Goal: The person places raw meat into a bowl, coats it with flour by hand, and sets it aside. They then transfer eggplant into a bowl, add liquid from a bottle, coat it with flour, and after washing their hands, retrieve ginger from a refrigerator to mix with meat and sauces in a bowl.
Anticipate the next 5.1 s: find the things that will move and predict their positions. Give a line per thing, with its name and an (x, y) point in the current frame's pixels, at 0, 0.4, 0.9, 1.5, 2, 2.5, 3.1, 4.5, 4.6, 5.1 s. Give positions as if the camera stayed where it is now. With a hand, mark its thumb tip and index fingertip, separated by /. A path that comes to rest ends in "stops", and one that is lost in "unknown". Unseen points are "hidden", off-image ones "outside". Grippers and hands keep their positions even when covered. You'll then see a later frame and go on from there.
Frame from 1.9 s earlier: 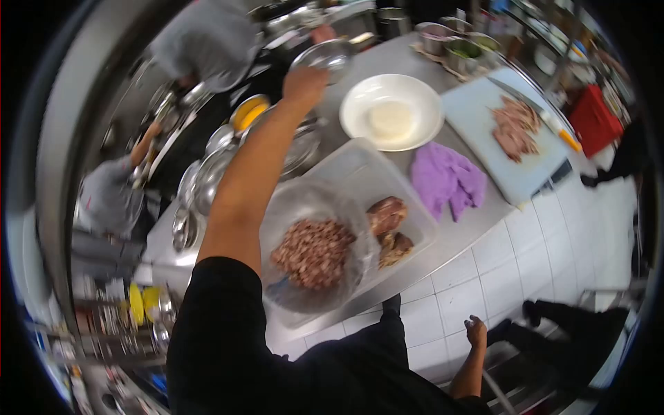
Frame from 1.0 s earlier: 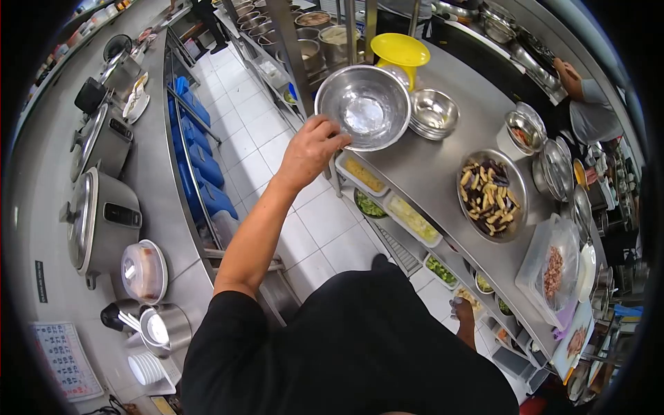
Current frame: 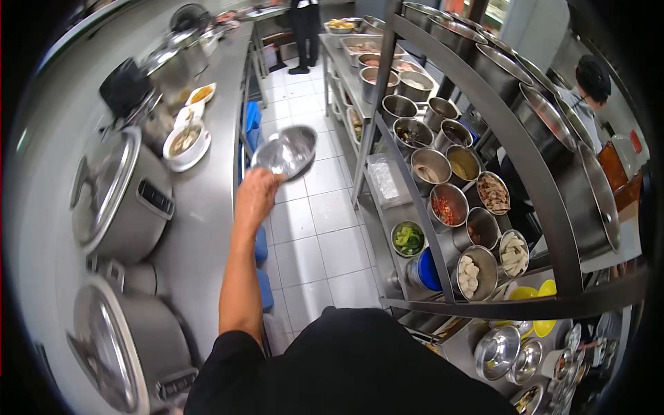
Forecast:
large empty steel bowl: (285, 151) (354, 57) (409, 65) (409, 65) (409, 65) hidden hidden hidden hidden hidden
left hand: (279, 182)/(279, 179) (341, 59)/(344, 56) (381, 37)/(388, 31) (319, 8)/(323, 6) (266, 64)/(267, 67) (328, 17)/(331, 18) outside outside stops
right hand: (413, 320)/(415, 321) (396, 277)/(398, 279) (357, 158)/(359, 160) (331, 139)/(332, 142) (304, 103)/(308, 106) (318, 77)/(318, 79) (364, 55)/(367, 57) (300, 3)/(299, 3) (297, 1)/(296, 2) outside/(293, 1)

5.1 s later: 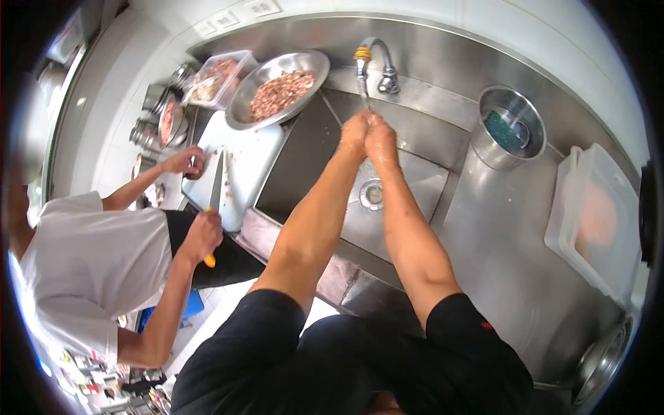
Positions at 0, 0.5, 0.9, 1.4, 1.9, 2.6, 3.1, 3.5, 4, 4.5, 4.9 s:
grey freezer door: outside outside outside outside outside outside outside outside (522, 346) (472, 307) (417, 303)
left hand: (366, 108)/(373, 111) (357, 115)/(374, 119) (368, 111)/(384, 120) (379, 127)/(387, 129) (374, 231)/(378, 196) (403, 351)/(422, 328) (287, 335)/(284, 328) (316, 372)/(322, 362) (313, 404)/(321, 390) (325, 380)/(325, 369) (332, 367)/(332, 354)
right hand: (370, 118)/(367, 119) (360, 118)/(363, 108) (374, 125)/(375, 126) (391, 107)/(395, 83) (423, 219)/(438, 196) outside outside outside outside outside outside

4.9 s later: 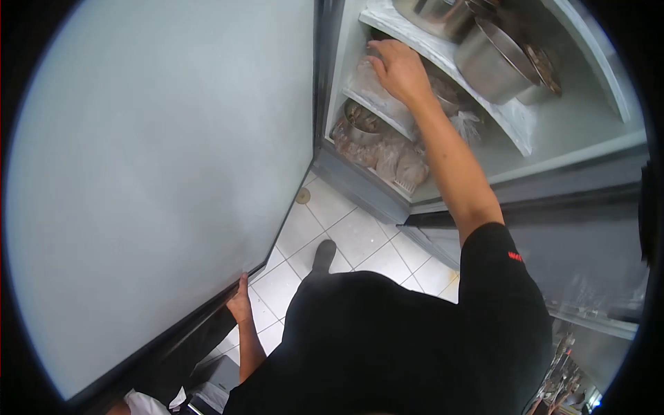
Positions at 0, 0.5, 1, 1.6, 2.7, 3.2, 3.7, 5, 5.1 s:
grey freezer door: (161, 182) (161, 155) (162, 149) (159, 143) (480, 344) (570, 328) (585, 328) hidden hidden
glass refrigerator door: (571, 320) (571, 320) (571, 320) (571, 320) (571, 320) (571, 320) (571, 320) (570, 382) (569, 379)
left hand: (243, 277)/(237, 276) (242, 274)/(234, 276) (237, 271)/(230, 272) (232, 268)/(227, 270) (351, 294)/(340, 275) (458, 226)/(437, 203) (573, 328)/(588, 315) (526, 274)/(530, 267) (519, 261)/(521, 256)
right hand: (372, 59)/(372, 43) (377, 58)/(380, 45) (377, 56)/(381, 55) (366, 43)/(380, 33) (421, 367)/(419, 369) (452, 375)/(447, 377) (479, 370)/(475, 371) (505, 394)/(503, 395) (502, 395)/(499, 400)

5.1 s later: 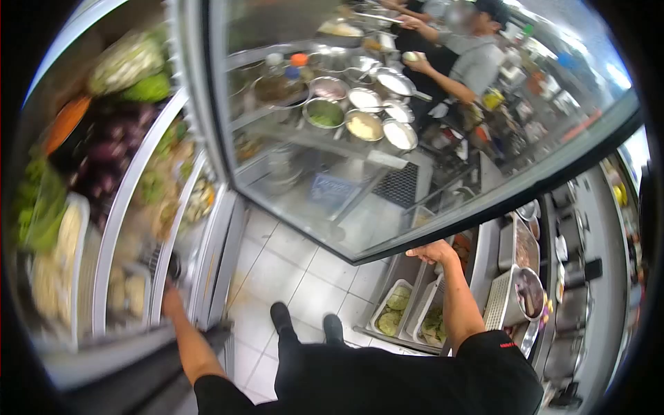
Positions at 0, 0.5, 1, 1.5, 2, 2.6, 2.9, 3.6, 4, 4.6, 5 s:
glass refrigerator door: (399, 124) (389, 98) (389, 103) (389, 110) (376, 119) (347, 186) (352, 184) (369, 185) (227, 175) (136, 192) (136, 192)
handful of yellow ginger chunks: hidden hidden hidden hidden hidden (229, 306) (225, 307) (224, 321) (299, 386) (223, 352) (190, 337)
left hand: (174, 288)/(167, 282) (172, 287)/(166, 284) (169, 294)/(164, 294) (169, 299)/(166, 302) (160, 304)/(161, 302) (213, 305)/(218, 281) (208, 305)/(218, 274) (206, 312)/(216, 304) (297, 369)/(304, 368) (220, 339)/(221, 341) (180, 326)/(185, 327)
right hand: (409, 255)/(418, 253) (412, 248)/(422, 249) (409, 255)/(417, 257) (409, 258)/(418, 259) (409, 257)/(419, 258) (408, 254)/(416, 249) (407, 256)/(415, 252) (405, 275)/(412, 264) (382, 347)/(373, 328) outside outside

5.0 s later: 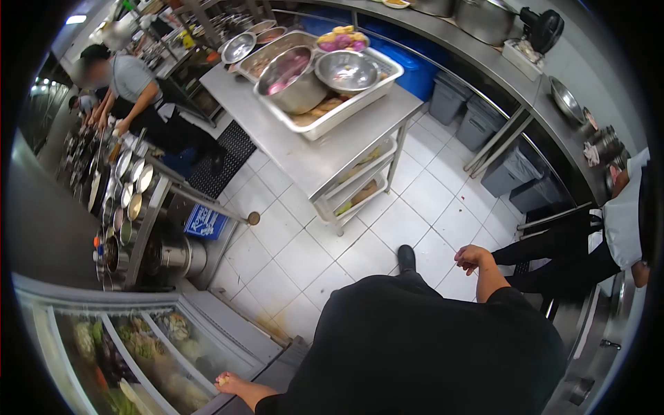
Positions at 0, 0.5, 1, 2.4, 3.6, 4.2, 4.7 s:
handful of yellow ginger chunks: (222, 381) (406, 199) (442, 86) (305, 5) (242, 1) (191, 19) (189, 29)
left hand: (210, 381)/(212, 378) (405, 178)/(404, 174) (438, 67)/(439, 69) (297, 1)/(297, 2) outside (187, 15)/(188, 20) (189, 27)/(188, 31)
right hand: (457, 265)/(457, 263) (490, 209)/(487, 208) (459, 117)/(455, 117) (325, 33)/(321, 36) (254, 7)/(252, 7) (240, 13)/(239, 14) (228, 16)/(227, 18)

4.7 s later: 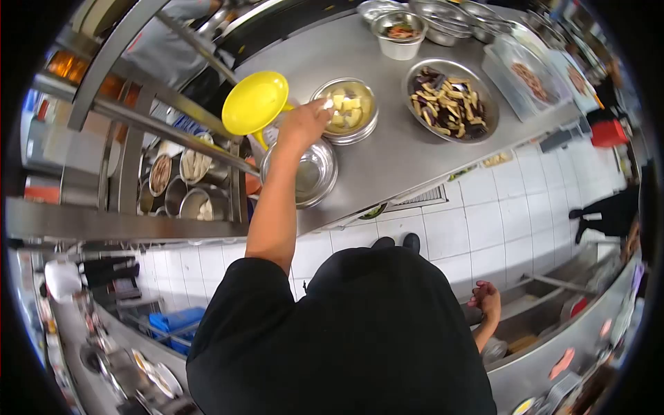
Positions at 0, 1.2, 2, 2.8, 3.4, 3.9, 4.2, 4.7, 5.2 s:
handful of yellow ginger chunks: (345, 108) (393, 145) (403, 154) (403, 154) (403, 154) (403, 154) (403, 154) (403, 154) hidden
small steel bowl: (344, 108) (390, 141) (401, 152) stops
small steel bowl with raw meat: hidden (351, 104) (342, 110) (286, 245) (196, 312) (219, 310) (212, 308) (166, 300) (132, 282)
small empty steel bowl: hidden hidden hidden hidden hidden (224, 312) (291, 149) (147, 272) hidden
left hand: (327, 110)/(322, 105) (359, 141)/(345, 131) (312, 109)/(298, 105) (251, 244)/(245, 229) (188, 307)/(185, 309) (205, 316)/(210, 298) (204, 318)/(201, 304) (165, 314)/(166, 304) (127, 289)/(131, 280)
right hand: (478, 288)/(478, 282) (512, 68)/(502, 56) (459, 139)/(452, 131) (333, 266)/(313, 246) (218, 317)/(182, 292) (281, 295)/(261, 279) (350, 162)/(347, 136) (169, 294)/(161, 291) (111, 264)/(111, 261)

